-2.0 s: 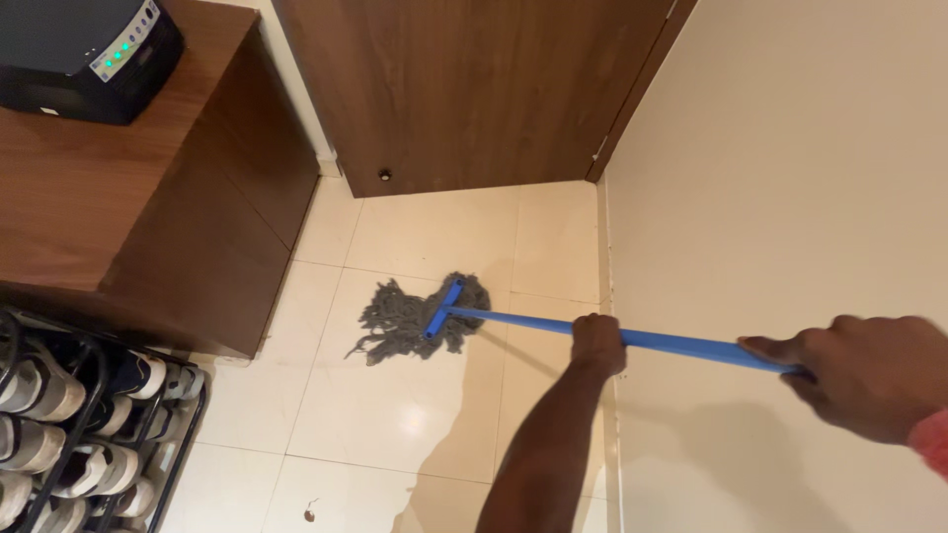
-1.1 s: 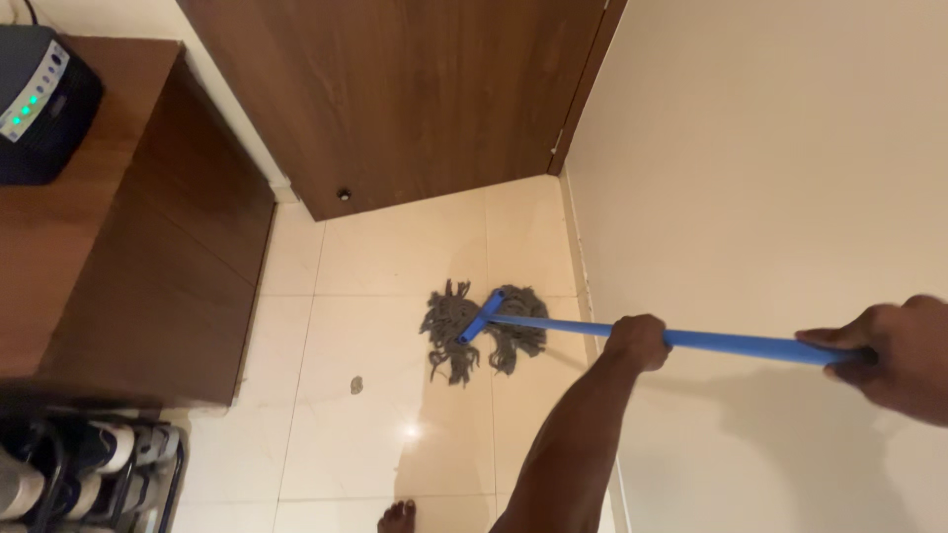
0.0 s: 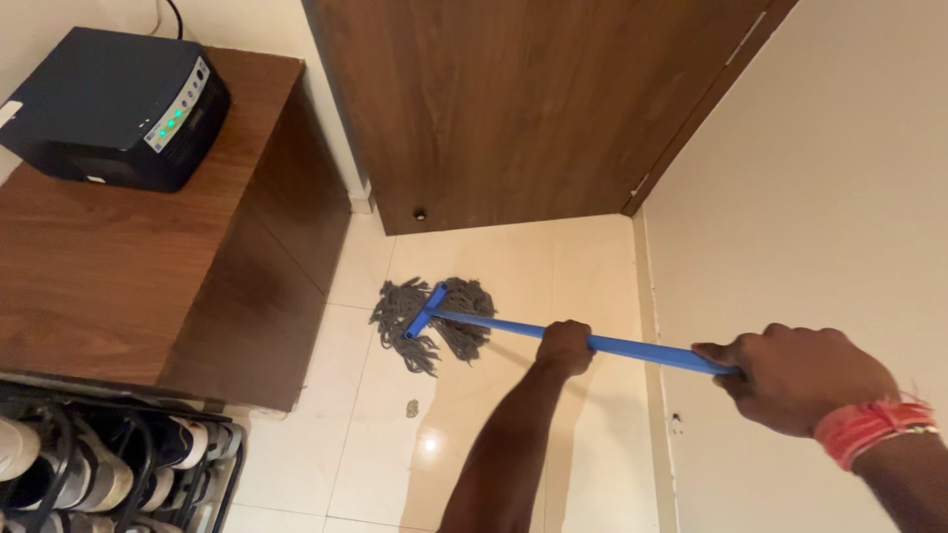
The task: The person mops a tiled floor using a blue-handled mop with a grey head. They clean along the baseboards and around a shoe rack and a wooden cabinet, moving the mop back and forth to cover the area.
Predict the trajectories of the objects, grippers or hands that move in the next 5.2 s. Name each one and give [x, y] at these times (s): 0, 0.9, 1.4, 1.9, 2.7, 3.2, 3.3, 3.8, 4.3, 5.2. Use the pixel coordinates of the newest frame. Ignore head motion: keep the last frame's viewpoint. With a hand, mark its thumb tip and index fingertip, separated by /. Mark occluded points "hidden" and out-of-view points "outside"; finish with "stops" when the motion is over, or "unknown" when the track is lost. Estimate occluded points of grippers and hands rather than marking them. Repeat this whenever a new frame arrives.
blue-handled mop with grey head: [526, 330] [499, 316] [626, 336] [685, 341] [525, 294] [488, 278] [503, 276] [607, 280] [704, 287] [607, 278]
brown wooden door: [521, 104] [521, 104] [521, 104] [521, 104] [521, 104] [521, 104] [521, 104] [521, 104] [521, 104] [568, 89]
left hand: [593, 352]/[586, 348] [558, 337]/[555, 332] [695, 366]/[687, 360] [766, 364]/[754, 365] [581, 317]/[575, 314] [531, 302]/[525, 290] [546, 300]/[543, 287] [661, 292]/[656, 286] [790, 299]/[769, 292] [673, 295]/[669, 294]
right hand: [729, 376]/[706, 355] [701, 355]/[666, 331] [877, 385]/[842, 355] [911, 389]/[879, 357] [725, 322]/[691, 297] [667, 301]/[624, 275] [693, 295]/[647, 270] [833, 288]/[777, 267] [916, 310]/[872, 283] [843, 303]/[808, 278]

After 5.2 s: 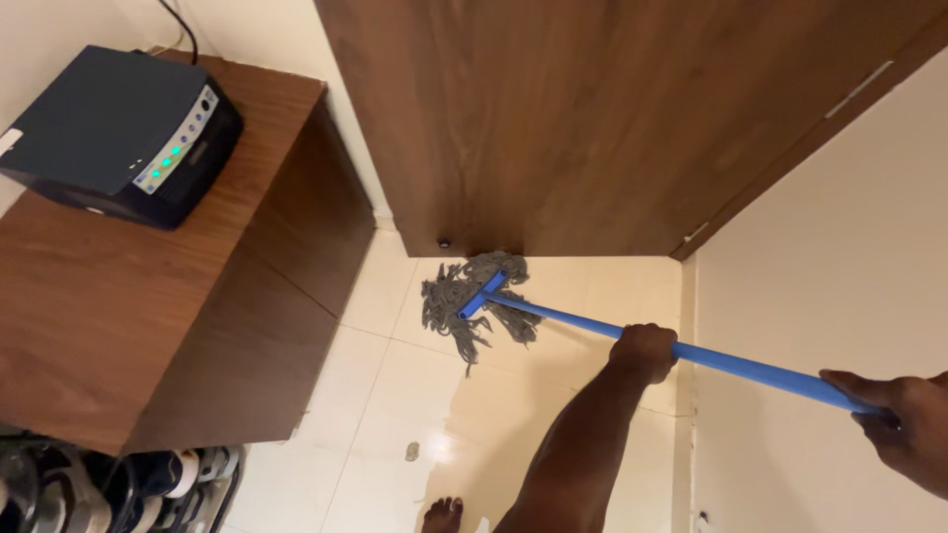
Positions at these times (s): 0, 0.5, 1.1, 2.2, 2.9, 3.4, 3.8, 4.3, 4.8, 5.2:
blue-handled mop with grey head: [600, 327] [569, 315] [496, 287] [544, 293] [664, 332] [616, 313] [569, 301] [542, 284] [517, 276] [505, 264]
brown wooden door: [578, 121] [571, 108] [536, 103] [569, 107] [569, 107] [568, 108] [565, 117] [558, 117] [546, 117] [540, 114]
left hand: [670, 358]/[667, 354] [632, 343]/[633, 338] [556, 320]/[559, 310] [613, 318]/[609, 303] [750, 365]/[736, 356] [692, 345]/[681, 331] [642, 331]/[636, 319] [608, 313]/[608, 299] [576, 304]/[580, 293] [565, 291]/[568, 278]
right hand: [862, 413]/[826, 374] [804, 395]/[778, 354] [666, 367]/[651, 331] [749, 339]/[735, 309] [841, 386]/[832, 358] [839, 385]/[831, 355] [789, 368]/[780, 337] [735, 336]/[733, 305] [682, 335]/[686, 307] [660, 317]/[666, 291]

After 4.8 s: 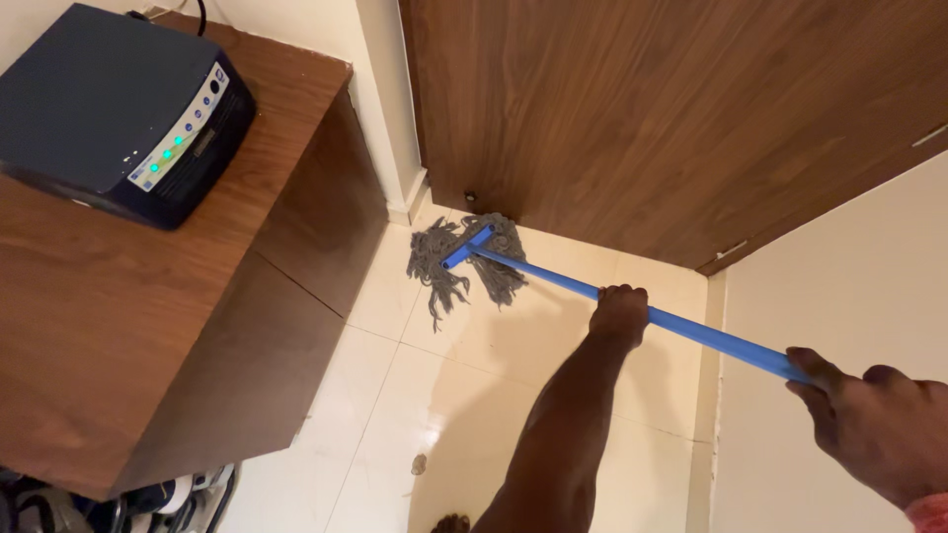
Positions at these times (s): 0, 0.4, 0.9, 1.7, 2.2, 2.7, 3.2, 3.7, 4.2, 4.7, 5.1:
blue-handled mop with grey head: [581, 287] [569, 273] [556, 264] [533, 242] [598, 248] [681, 265] [689, 280] [650, 276] [593, 252] [566, 240] [627, 257]
brown wooden door: [630, 113] [619, 108] [640, 79] stops
left hand: [634, 319]/[639, 307] [623, 303]/[626, 289] [621, 289]/[616, 283] [597, 262]/[589, 246] [668, 271]/[656, 255] [763, 287]/[744, 273] [773, 305]/[764, 300] [721, 305]/[712, 300] [662, 276]/[655, 271] [627, 264]/[619, 259] [688, 283]/[680, 279]
right hand: [796, 385]/[799, 351] [777, 363]/[780, 333] [754, 324]/[757, 296] [716, 286]/[712, 257] [834, 293]/[817, 265] [918, 313]/[896, 296] outside/[943, 318] [908, 335]/[902, 307] [831, 288]/[823, 267] [783, 260]/[749, 228] [873, 300]/[841, 270]

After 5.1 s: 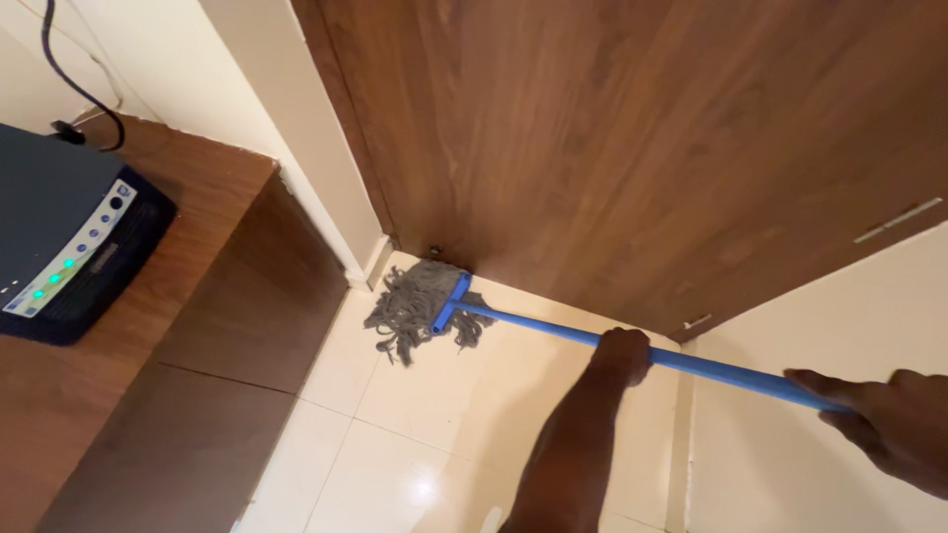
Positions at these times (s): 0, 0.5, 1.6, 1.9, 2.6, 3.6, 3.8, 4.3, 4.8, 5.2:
blue-handled mop with grey head: [581, 336] [685, 368] [741, 382] [691, 371] [575, 350] [522, 330] [554, 345] [658, 366] [739, 391] [751, 388]
left hand: [646, 365]/[640, 359] [770, 404]/[759, 397] [846, 415]/[832, 410] [786, 406]/[774, 396] [654, 383]/[644, 375] [583, 358]/[583, 355] [613, 375]/[611, 372] [725, 395]/[718, 391] [820, 421]/[808, 421] [823, 419]/[811, 414]
right hand: [826, 413]/[795, 373] [937, 447]/[920, 419] outside outside [818, 440]/[805, 408] [716, 400]/[713, 377] [772, 431]/[766, 411] [928, 452]/[912, 426] outside outside

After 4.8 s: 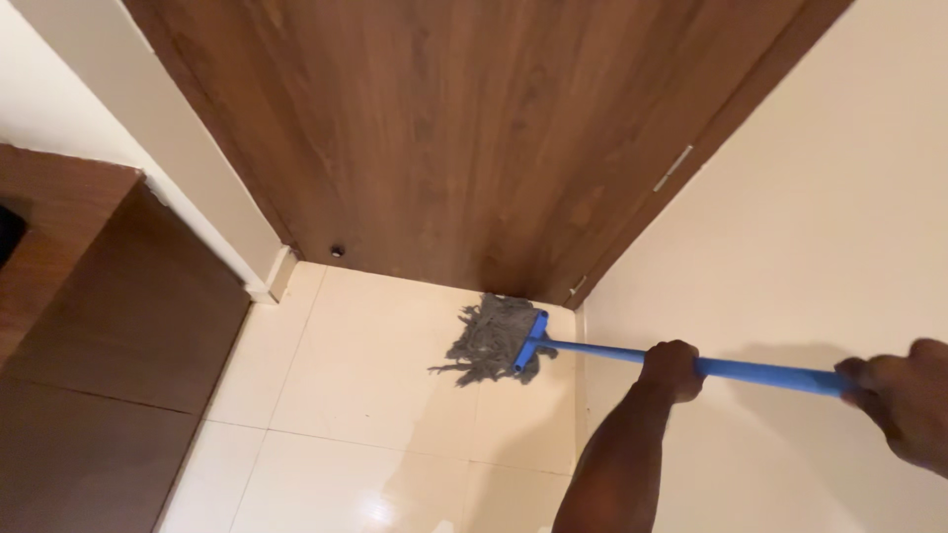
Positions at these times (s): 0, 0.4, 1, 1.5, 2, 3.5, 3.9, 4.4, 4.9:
blue-handled mop with grey head: [627, 355] [633, 352] [567, 357] [394, 368] [292, 373] [586, 404] [536, 424] [393, 408] [312, 383]
left hand: [702, 373]/[693, 374] [707, 370]/[698, 367] [643, 383]/[633, 376] [480, 376]/[474, 375] [391, 379]/[389, 377] [665, 432]/[656, 428] [613, 447]/[605, 440] [483, 420]/[477, 414] [414, 389]/[411, 381]
right hand: [842, 397]/[835, 376] [834, 380]/[836, 364] [792, 416]/[789, 409] [548, 425]/[574, 418] [404, 435]/[426, 416] [832, 504]/[828, 482] [764, 531]/[764, 494] [548, 517]/[556, 472] [423, 446]/[434, 423]

